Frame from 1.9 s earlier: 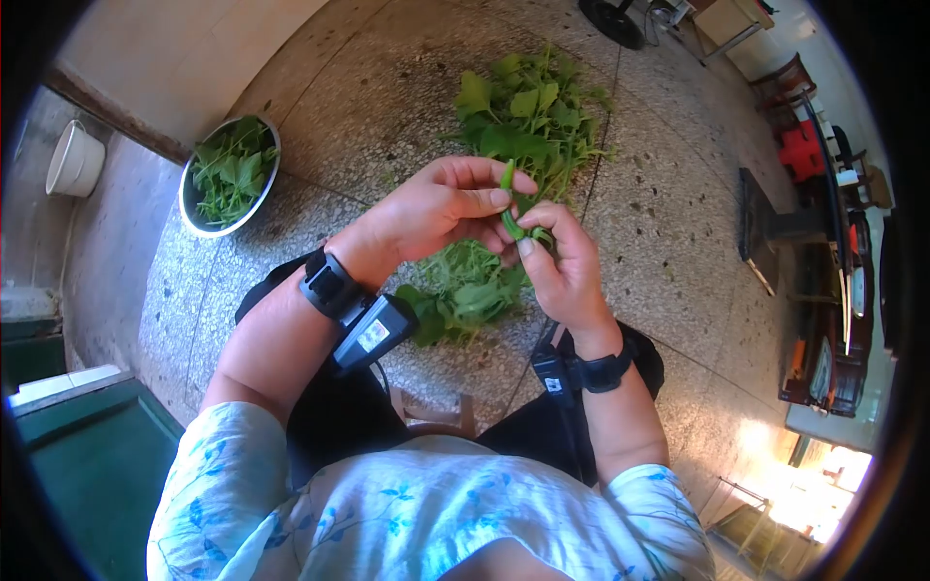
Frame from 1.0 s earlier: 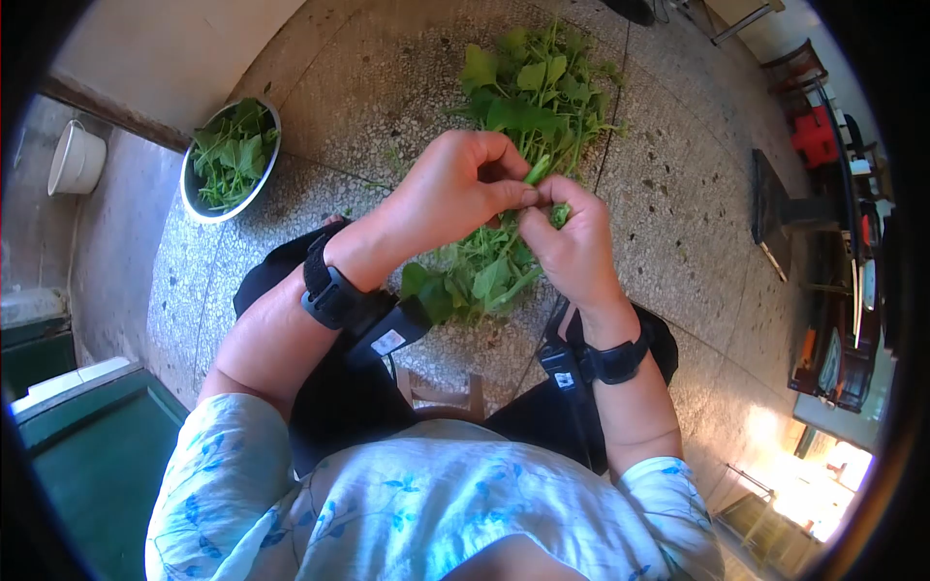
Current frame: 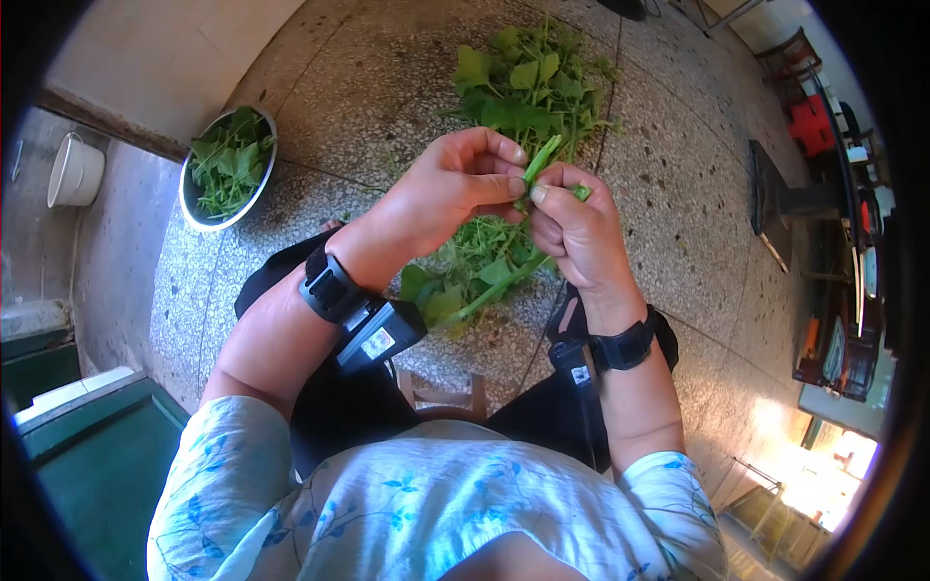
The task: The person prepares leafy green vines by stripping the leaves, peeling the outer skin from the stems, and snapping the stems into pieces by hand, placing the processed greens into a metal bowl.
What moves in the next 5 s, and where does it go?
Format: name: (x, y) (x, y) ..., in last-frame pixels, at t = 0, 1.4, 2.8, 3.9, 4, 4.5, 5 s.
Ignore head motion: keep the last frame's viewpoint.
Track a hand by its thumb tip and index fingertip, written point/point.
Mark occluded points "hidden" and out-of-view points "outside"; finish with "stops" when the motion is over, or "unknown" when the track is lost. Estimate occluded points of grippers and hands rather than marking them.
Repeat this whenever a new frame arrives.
leafy green vine: (543, 240) (534, 245) (498, 218) (510, 185) (508, 180) (465, 154) (509, 171)
left hand: (519, 179)/(523, 159) (487, 155)/(497, 143) (480, 187)/(483, 173) (487, 199)/(495, 184) (481, 187)/(491, 175) (476, 177)/(491, 172) (508, 170)/(515, 169)
right hand: (539, 192)/(543, 193) (545, 181)/(552, 189) (505, 187)/(507, 188) (595, 160)/(563, 167) (590, 169)/(559, 181) (575, 205)/(567, 206) (525, 179)/(520, 179)

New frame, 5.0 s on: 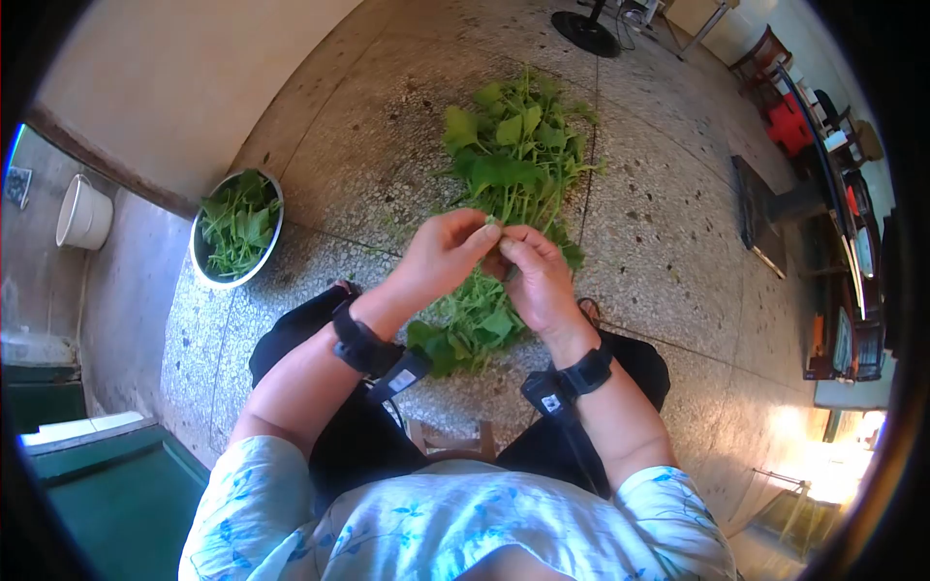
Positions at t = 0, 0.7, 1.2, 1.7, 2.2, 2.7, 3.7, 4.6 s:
leafy green vine: (494, 232) (482, 242) (482, 237) (477, 226) (514, 236) (488, 237) (468, 244) (488, 269)
left hand: (493, 232)/(500, 229) (469, 220)/(476, 228) (466, 218)/(473, 225) (420, 194)/(436, 199) (497, 232)/(499, 228) (467, 205)/(477, 217) (437, 197)/(457, 201) (460, 250)/(474, 234)
right hand: (508, 238)/(504, 238) (500, 245)/(497, 246) (502, 242)/(500, 242) (514, 238)/(513, 230) (505, 261)/(494, 259) (505, 244)/(496, 254) (476, 250)/(460, 246) (502, 238)/(486, 247)

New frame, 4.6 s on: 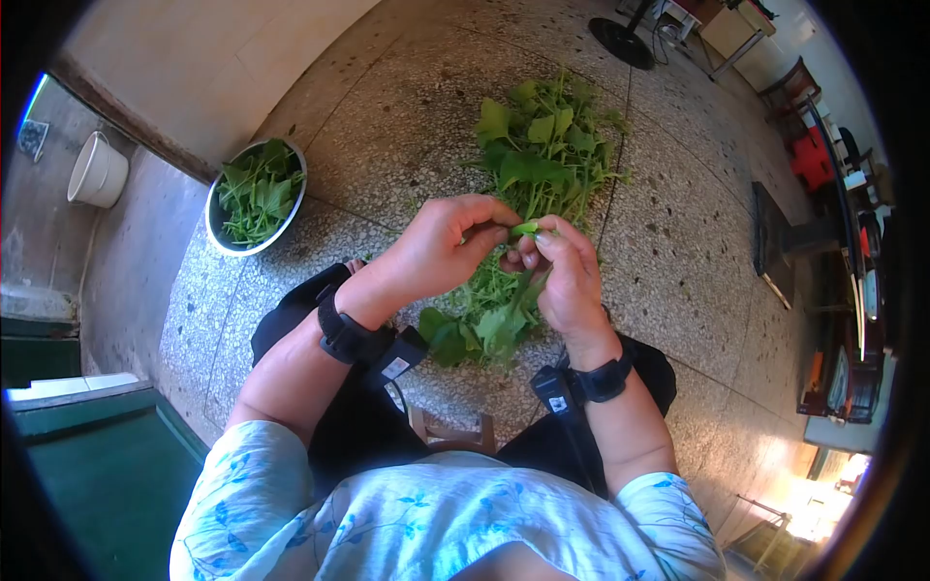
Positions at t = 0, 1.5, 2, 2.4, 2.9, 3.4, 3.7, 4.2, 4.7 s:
leafy green vine: (526, 261) (528, 275) (537, 271) (527, 262) (536, 301) (528, 302) (528, 306) (537, 300) (578, 270)
green stem piece: hidden hidden hidden hidden (471, 169) (519, 210) (529, 208) (462, 180) (491, 203)
left hand: (499, 239)/(516, 225) (524, 243)/(527, 232) (504, 238)/(513, 227) (499, 211)/(506, 212) (477, 189)/(479, 198) (509, 231)/(501, 229) (512, 234)/(510, 231) (463, 183)/(473, 183) (486, 211)/(490, 212)
right hand: (543, 232)/(526, 239) (549, 238)/(554, 257) (544, 235)/(535, 238) (543, 234)/(536, 229) (537, 242)/(549, 245) (508, 252)/(514, 254) (515, 241)/(518, 243) (540, 234)/(537, 235) (504, 252)/(507, 247)

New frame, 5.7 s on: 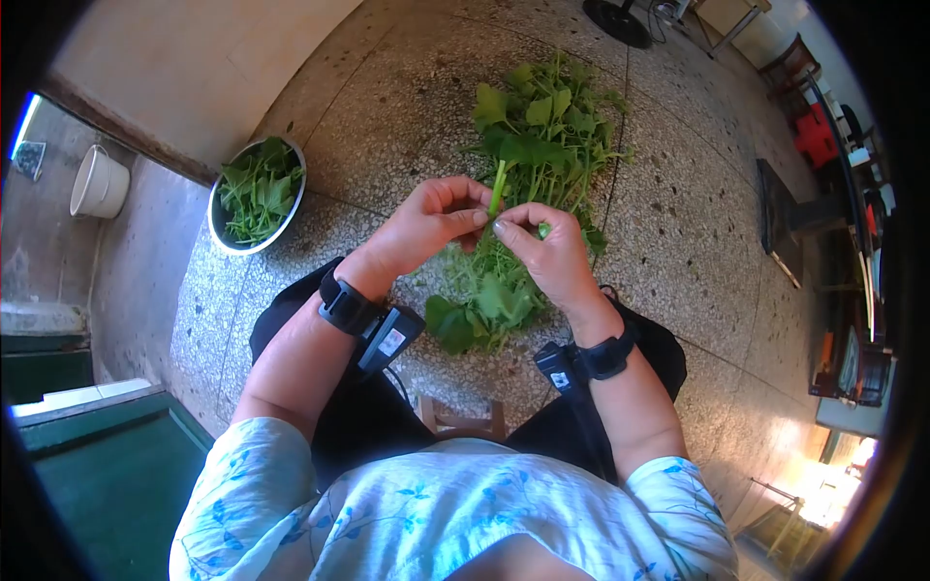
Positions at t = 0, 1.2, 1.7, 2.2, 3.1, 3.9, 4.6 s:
leafy green vine: (516, 288) (502, 292) (513, 264) (541, 225) (527, 224) (515, 220) (521, 224)
green stem piece: (497, 193) (511, 207) hidden hidden hidden hidden hidden
left hand: (488, 215)/(491, 210) (480, 221)/(489, 207) (286, 170)/(279, 168) (513, 238)/(524, 221) (517, 209)/(521, 189) (488, 181)/(506, 193) (443, 159)/(471, 171)
right hand: (501, 228)/(499, 227) (510, 228)/(509, 234) (525, 205)/(518, 216) (578, 202)/(552, 184) (546, 223)/(534, 218) (529, 229)/(524, 237) (570, 214)/(568, 222)

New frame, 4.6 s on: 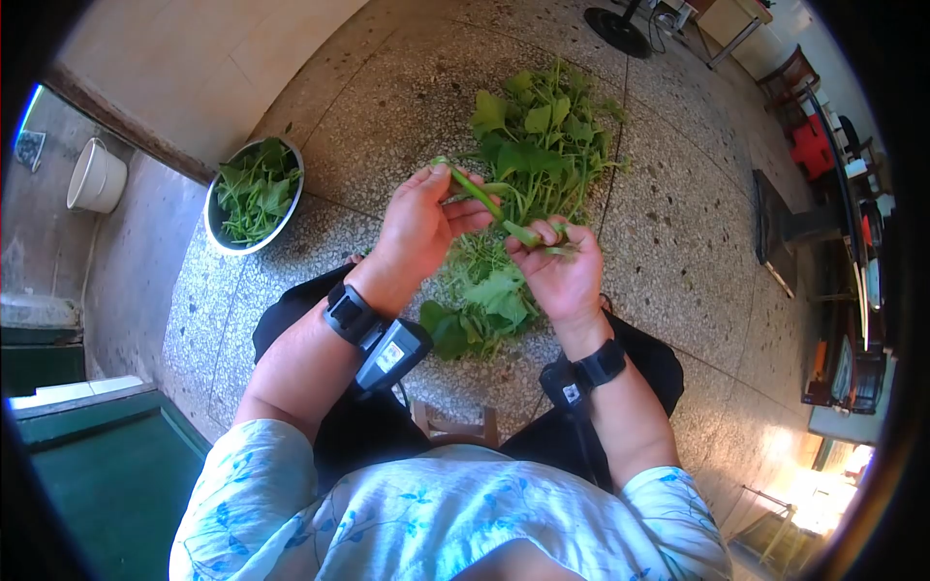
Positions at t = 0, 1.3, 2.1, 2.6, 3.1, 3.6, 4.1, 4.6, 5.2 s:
leafy green vine: (520, 232) (514, 222) (498, 226) (512, 243) (517, 248) (519, 250) (514, 250) (520, 243) (532, 230)
left hand: (445, 166)/(472, 178) (515, 219)/(511, 217) (491, 197)/(491, 196) (479, 193)/(484, 201) (500, 231)/(509, 219) (510, 216)/(506, 219) (497, 211)/(494, 211) (463, 177)/(468, 187) (384, 146)/(396, 155)
right hand: (569, 224)/(566, 232) (512, 231)/(510, 239) (515, 232)/(511, 233) (525, 232)/(514, 233) (528, 229)/(519, 234) (524, 228)/(519, 239) (522, 235)/(514, 234) (535, 239)/(526, 236) (582, 247)/(577, 244)

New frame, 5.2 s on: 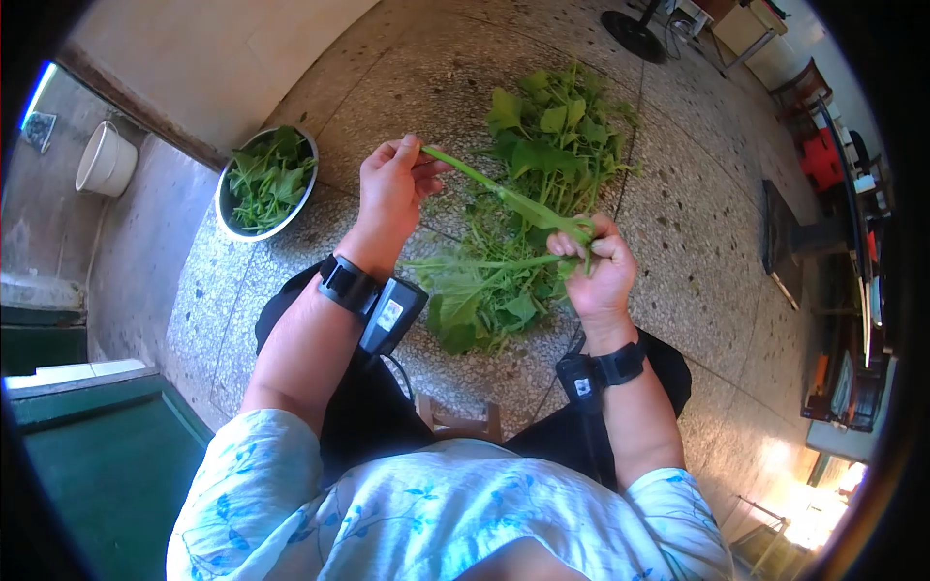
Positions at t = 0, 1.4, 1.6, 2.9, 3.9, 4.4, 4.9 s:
leafy green vine: (549, 225) (517, 273) (522, 276) (530, 280) (541, 287) (501, 300) (457, 319)
green stem piece: hidden hidden hidden hidden (498, 174) (510, 194) (482, 213)
left hand: (405, 136)/(417, 145) (513, 226)/(514, 230) (524, 222)/(532, 225) (516, 218)/(530, 216) (476, 200)/(482, 205) (477, 226)/(479, 224) (462, 235)/(462, 237)
right hand: (597, 244)/(593, 240) (512, 258)/(512, 267) (533, 234)/(523, 251) (548, 215)/(542, 218) (564, 218)/(562, 222) (490, 228)/(491, 231) (479, 239)/(479, 241)

